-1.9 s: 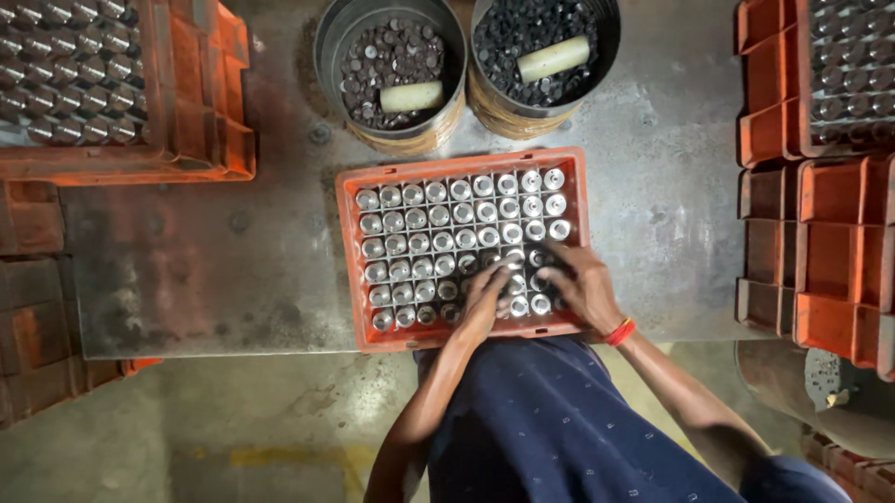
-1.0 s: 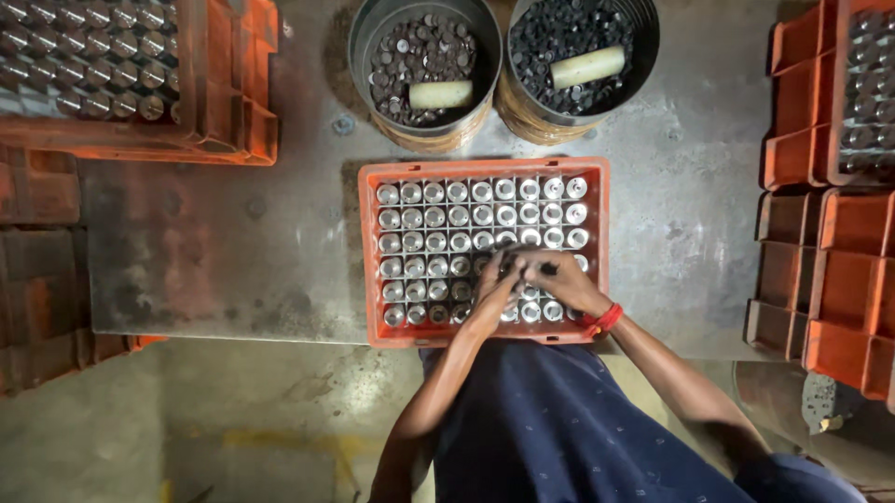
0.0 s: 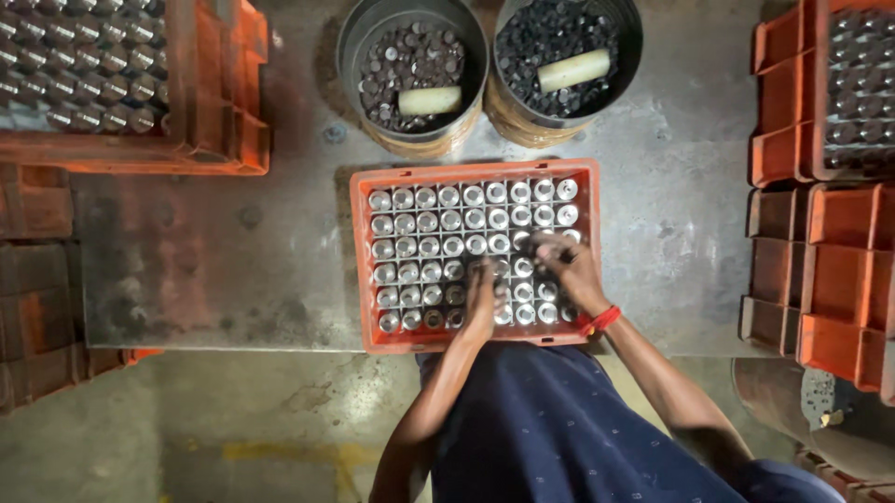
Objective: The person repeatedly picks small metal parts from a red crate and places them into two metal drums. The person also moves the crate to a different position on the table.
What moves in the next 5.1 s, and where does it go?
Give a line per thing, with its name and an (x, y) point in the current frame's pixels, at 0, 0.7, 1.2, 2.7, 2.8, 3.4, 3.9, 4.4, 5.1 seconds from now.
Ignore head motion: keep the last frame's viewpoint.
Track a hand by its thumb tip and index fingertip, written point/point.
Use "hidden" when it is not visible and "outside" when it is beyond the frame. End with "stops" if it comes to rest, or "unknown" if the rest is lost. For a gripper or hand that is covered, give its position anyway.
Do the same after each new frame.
cream plastic cylinder: (573, 70) (573, 70) (573, 70) (587, 58) (617, 100) (588, 301) (587, 300) (585, 279) (565, 229)
left hand: (491, 261)/(502, 263) (487, 273)/(494, 272) (503, 277)/(503, 264) (375, 229)/(359, 241) (373, 226)/(358, 238) (369, 215)/(358, 236) (370, 213)/(359, 232) (371, 216)/(360, 230) (373, 219)/(361, 237)
right hand: (539, 253)/(536, 246) (568, 197)/(558, 186) (529, 261)/(528, 252) (575, 85)/(599, 36) (609, 108)/(650, 55) (578, 314)/(593, 291) (569, 308)/(577, 292) (578, 281)/(591, 263) (560, 233)/(567, 223)

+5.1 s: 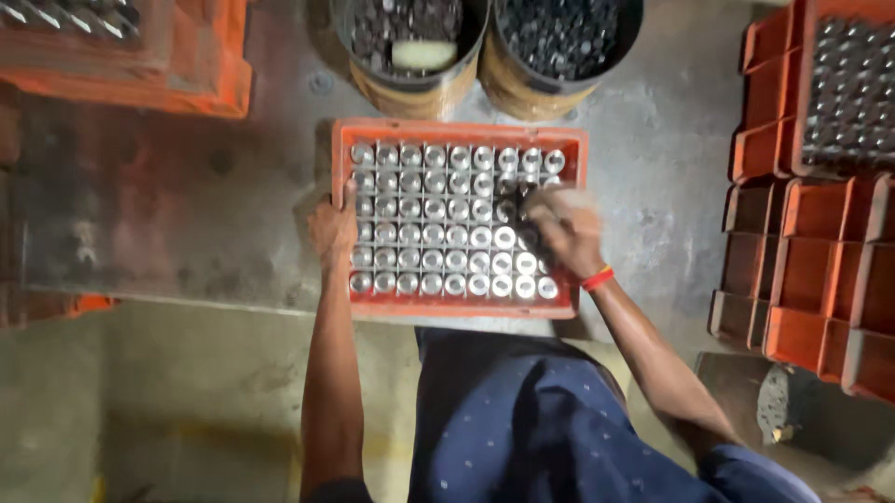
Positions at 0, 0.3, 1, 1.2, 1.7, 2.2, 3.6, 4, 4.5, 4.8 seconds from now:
cream plastic cylinder: (550, 205) (562, 208) (569, 140) (578, 139) (527, 138) (505, 173) (541, 228) (518, 242) (531, 274) (539, 282)
left hand: (354, 183)/(340, 203) (353, 184)/(342, 206) (355, 184)/(342, 204) (355, 184)/(342, 204) (357, 186)/(343, 205) (365, 185)/(351, 203) (372, 179)/(359, 197) stops
right hand: (545, 209)/(552, 198) (564, 207)/(579, 182) (558, 149)/(572, 128) (558, 147)/(572, 126) (504, 147)/(512, 117) (498, 178)/(504, 156) (522, 234)/(538, 212) (501, 249)/(515, 231) (510, 283)/(525, 266) (522, 291)/(543, 277)

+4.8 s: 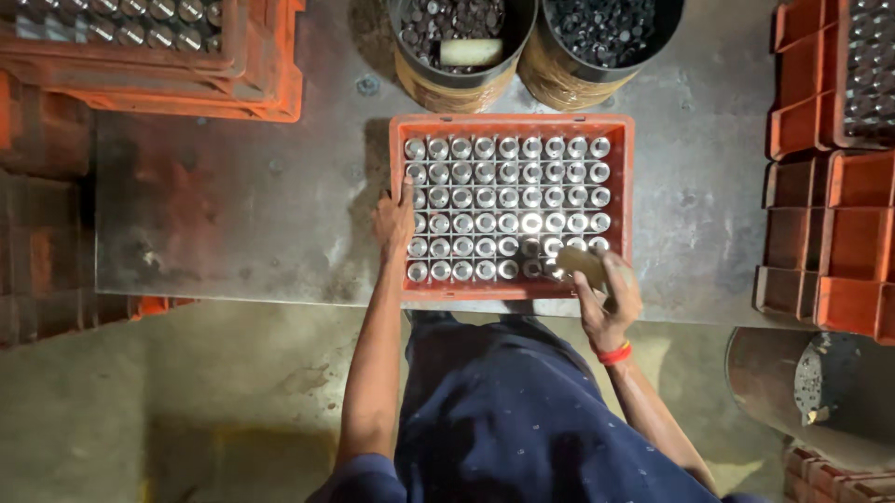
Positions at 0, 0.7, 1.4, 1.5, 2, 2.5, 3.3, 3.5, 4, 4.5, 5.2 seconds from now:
cream plastic cylinder: (585, 265) (527, 270) (515, 268) (508, 270) (534, 223) (532, 191) (516, 135) (538, 121) (481, 127) (463, 159) (495, 175)
left hand: (410, 178)/(394, 192) (416, 192)/(397, 200) (418, 237)/(396, 231) (417, 237)/(396, 231) (415, 238)/(397, 231) (411, 237)/(397, 231) (410, 239)/(397, 233) (411, 241)/(397, 233) (415, 240)/(402, 232) (420, 237)/(406, 228) (419, 234)/(406, 226)
right hand: (569, 275)/(590, 259) (515, 281)/(519, 263) (502, 273)/(507, 255) (501, 277)/(503, 258) (526, 224)/(537, 200) (524, 189)/(533, 172) (502, 143)/(514, 121) (518, 133)/(530, 110) (464, 140)/(470, 115) (454, 168)/(456, 140) (481, 186)/(490, 160)

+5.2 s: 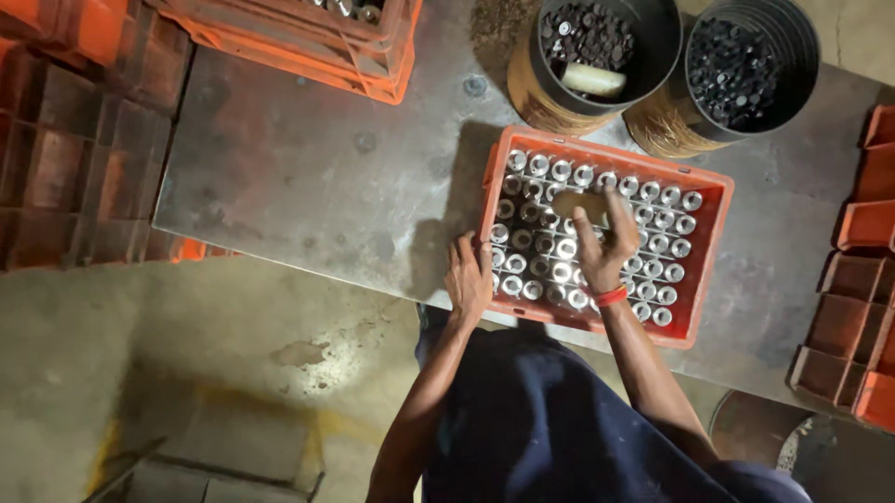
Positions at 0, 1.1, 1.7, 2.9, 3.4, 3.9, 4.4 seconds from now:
cream plastic cylinder: (585, 205) (567, 265) (553, 299) (523, 226) (524, 201) (553, 156) (558, 132)
left hand: (487, 244)/(473, 232) (486, 245)/(472, 233) (484, 243)/(471, 233) (472, 249)/(472, 231) (468, 239)/(459, 237) stops
right hand: (567, 212)/(585, 190) (557, 276)/(574, 257) (541, 307)/(549, 290) (513, 233)/(520, 210) (527, 202)/(533, 186) (541, 167)/(555, 142) (542, 135)/(556, 112)

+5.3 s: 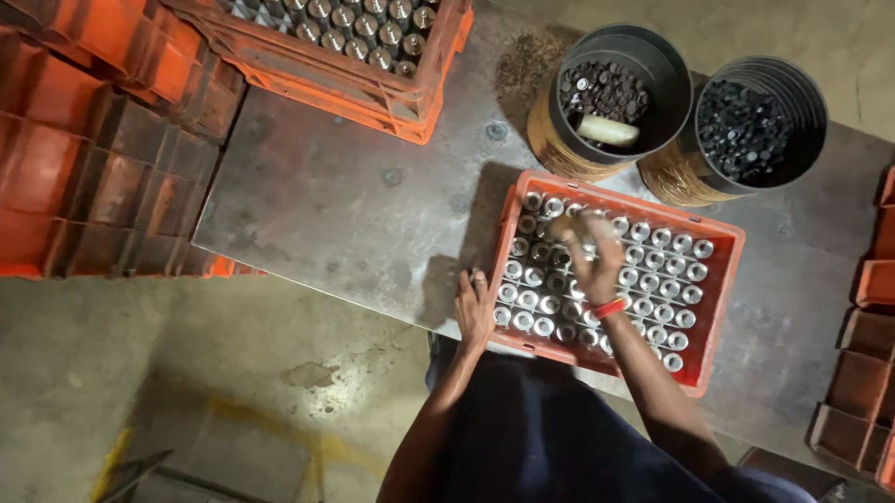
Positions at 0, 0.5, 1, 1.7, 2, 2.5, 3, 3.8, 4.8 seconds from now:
cream plastic cylinder: (576, 228) (590, 209) (610, 329) (692, 221) (732, 138) (735, 152) stops
left hand: (480, 273)/(474, 271) (468, 271)/(462, 270) (447, 269)/(439, 265) (456, 274)/(448, 269) (449, 276)/(447, 269) (510, 234)/(504, 217) (529, 200)/(518, 177) (546, 220)/(547, 201) (580, 229)/(582, 212)
right hand: (564, 234)/(577, 215) (576, 212)/(590, 187) (584, 341)/(594, 316) (659, 219)/(693, 207) (701, 151)/(708, 121) (586, 217)/(591, 202) (552, 212)/(554, 197) (584, 224)/(589, 208) (611, 239)/(617, 223)

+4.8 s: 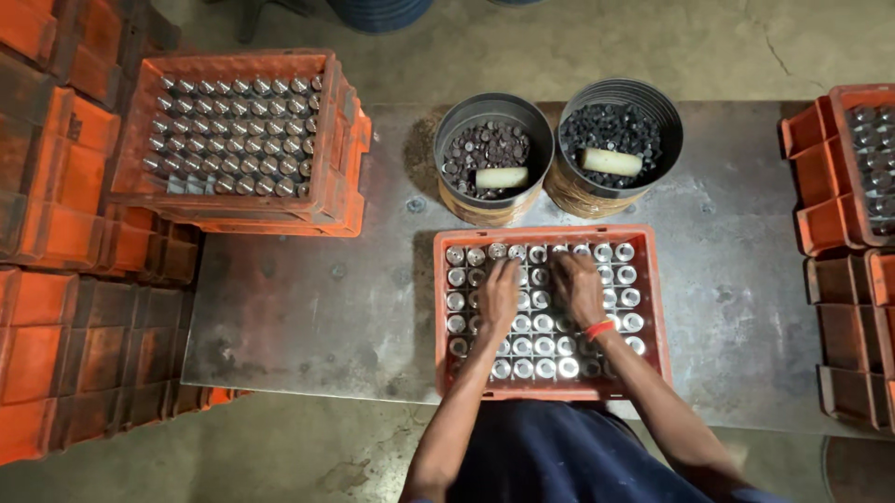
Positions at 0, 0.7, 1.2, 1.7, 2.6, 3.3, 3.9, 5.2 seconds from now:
shiny metal cylinder part: (624, 251) (624, 251) (624, 251) (624, 251) (624, 251) (662, 268) (629, 251) (629, 251)
shiny metal cylinder part: (603, 251) hidden hidden (635, 267) (605, 253) stops
shiny metal cylinder part: (582, 251) (580, 253) (578, 254) (569, 267) (583, 251) stops
left hand: (521, 266)/(517, 251) (545, 256)/(535, 248) (576, 262)/(567, 241) (557, 240)/(553, 233) (479, 308)/(477, 302) (461, 321)/(459, 314) (468, 293)/(457, 279) (477, 299)/(464, 285)
right hand: (550, 267)/(551, 251) (578, 252)/(586, 234) (595, 258)/(595, 244) (635, 241)/(636, 230) (669, 236)/(676, 224) (676, 253)/(662, 244) (503, 293)/(504, 279) (489, 307)/(492, 295)

